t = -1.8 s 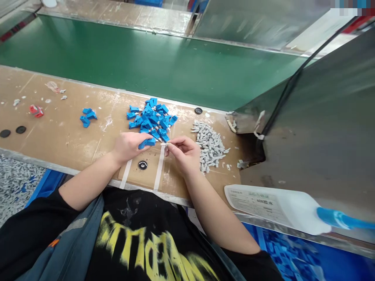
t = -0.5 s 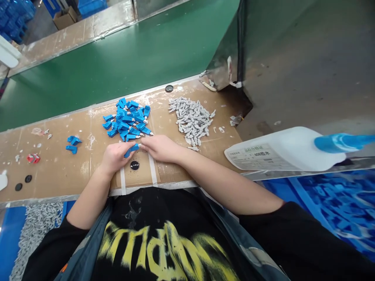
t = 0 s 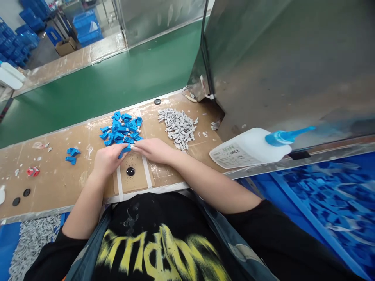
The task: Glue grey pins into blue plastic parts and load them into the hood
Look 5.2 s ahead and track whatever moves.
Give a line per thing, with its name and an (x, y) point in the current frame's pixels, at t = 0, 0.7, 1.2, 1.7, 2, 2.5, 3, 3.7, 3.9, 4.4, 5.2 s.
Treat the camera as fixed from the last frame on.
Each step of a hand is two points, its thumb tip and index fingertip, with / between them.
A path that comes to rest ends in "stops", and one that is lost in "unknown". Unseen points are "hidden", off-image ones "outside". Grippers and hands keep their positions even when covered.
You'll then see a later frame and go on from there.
blue plastic part: hidden (99, 135) (112, 145) (114, 141) (117, 142) (127, 147) (128, 146) (129, 146) (128, 146) hidden hidden
grey pin: hidden hidden (136, 160) (134, 176) (136, 152) (140, 140) (135, 144) hidden hidden hidden hidden
left hand: (126, 149)/(126, 144) (113, 131)/(106, 134) (118, 148)/(119, 144) (120, 144)/(123, 140) (124, 146)/(127, 139) (133, 149)/(132, 145) (133, 148)/(132, 147) (128, 142)/(129, 143) (129, 141)/(129, 142) (108, 140)/(101, 133) (109, 139)/(110, 136)
right hand: (134, 147)/(136, 149) (156, 119)/(156, 120) (137, 159)/(135, 159) (136, 178)/(137, 177) (134, 150)/(141, 157) (140, 135)/(148, 145) (133, 143)/(139, 149) (132, 149)/(135, 154) (132, 148)/(135, 153) (132, 134)/(141, 139) (137, 153)/(136, 152)

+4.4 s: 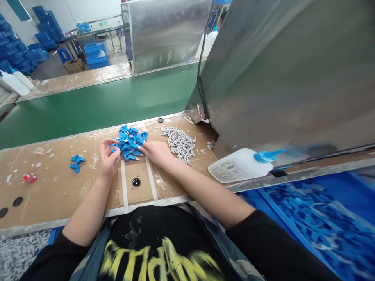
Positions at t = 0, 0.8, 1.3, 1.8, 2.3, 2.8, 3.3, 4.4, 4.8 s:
blue plastic part: (114, 148) (116, 153) (123, 154) (128, 155) (134, 162) (136, 163) hidden hidden hidden
small bunch of blue plastic parts: (77, 163) (77, 163) (77, 163) (77, 163) (77, 163) (77, 163) (77, 163) (81, 156) (116, 154)
grey pin: hidden (142, 165) (140, 185) (142, 163) (136, 162) hidden hidden hidden hidden
grey pin: hidden hidden hidden hidden hidden hidden hidden (147, 147) (140, 175)
left hand: (121, 149)/(114, 142) (122, 149)/(121, 146) (125, 154)/(126, 153) (130, 157)/(131, 155) (131, 158)/(133, 155) (132, 159)/(134, 158) (127, 140)/(126, 138) (76, 144)/(84, 153) (114, 140)/(118, 143)
right hand: (141, 146)/(148, 152) (145, 164)/(143, 164) (144, 187)/(141, 187) (143, 163)/(145, 163) (136, 163)/(138, 164) (139, 166)/(143, 173) (153, 142)/(153, 140) (146, 150)/(143, 149) (145, 176)/(141, 174)

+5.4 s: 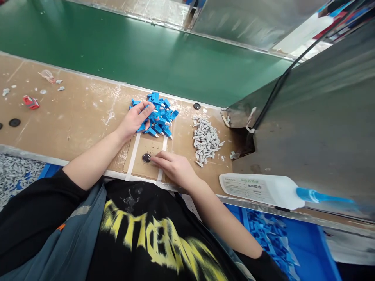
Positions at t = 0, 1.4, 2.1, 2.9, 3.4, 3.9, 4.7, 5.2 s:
small bunch of blue plastic parts: (142, 119) hidden hidden (131, 104) (132, 111) (133, 114) (141, 117) hidden
blue plastic part: hidden (160, 131) (162, 132) (180, 122) hidden hidden hidden hidden
grey pin: (149, 158) (165, 136) (166, 136) (183, 128) hidden hidden hidden hidden
grey pin: hidden hidden hidden hidden (193, 114) (185, 113) (149, 158) (173, 128)
left hand: (155, 103)/(154, 110) (165, 126)/(158, 130) (168, 128)/(159, 131) (135, 94)/(127, 89) (134, 93)/(135, 92) (137, 96)/(137, 96) (148, 98)/(152, 108) (162, 119)/(156, 129)
right hand: (156, 163)/(150, 160) (166, 139)/(161, 142) (165, 137)/(165, 146) (181, 130)/(179, 136) (195, 116)/(194, 115) (186, 112)/(184, 115) (152, 158)/(152, 160) (178, 127)/(177, 130)

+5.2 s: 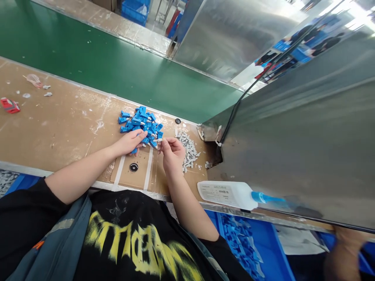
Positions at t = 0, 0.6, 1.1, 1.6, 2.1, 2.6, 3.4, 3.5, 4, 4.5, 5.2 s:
blue plastic part: hidden hidden hidden hidden hidden hidden (139, 131) (140, 135) (143, 150) (143, 151) (146, 149)
grey pin: (159, 140) (149, 142) (146, 145) hidden hidden hidden hidden hidden hidden hidden hidden
grey pin: hidden hidden hidden hidden (179, 170) (156, 161) (135, 168) (137, 168) (155, 153) (149, 152) (144, 151)
left hand: (150, 131)/(144, 139) (150, 134)/(142, 145) (148, 135)/(138, 146) (149, 135)/(139, 144) (115, 116)/(108, 119) (130, 106)/(127, 101) (148, 136)/(143, 134) (146, 138)/(141, 137) (140, 151)/(139, 150) (142, 152)/(138, 150) (153, 129)/(159, 135)
right hand: (163, 140)/(163, 142) (152, 144)/(151, 144) (147, 148)/(143, 149) (146, 146)/(141, 147) (179, 170)/(179, 171) (160, 163)/(156, 164) (137, 172)/(135, 170) (141, 169)/(138, 167) (156, 153)/(156, 153) (151, 153)/(150, 152) (144, 154)/(144, 158)

